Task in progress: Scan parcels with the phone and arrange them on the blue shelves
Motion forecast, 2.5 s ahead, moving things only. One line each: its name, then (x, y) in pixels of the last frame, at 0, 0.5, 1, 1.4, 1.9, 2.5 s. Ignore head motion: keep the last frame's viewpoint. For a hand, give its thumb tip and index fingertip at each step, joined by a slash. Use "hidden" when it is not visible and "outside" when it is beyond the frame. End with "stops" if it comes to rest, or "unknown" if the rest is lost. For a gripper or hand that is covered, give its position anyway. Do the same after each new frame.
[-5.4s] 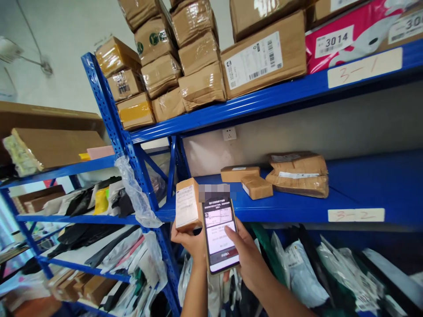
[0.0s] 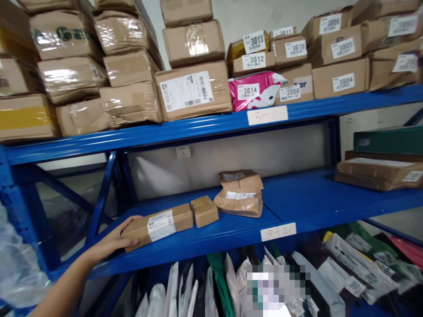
smartphone: hidden outside (136, 312) outside (135, 316) outside
left hand: (138, 236)/(143, 219) (134, 252)/(136, 223) stops

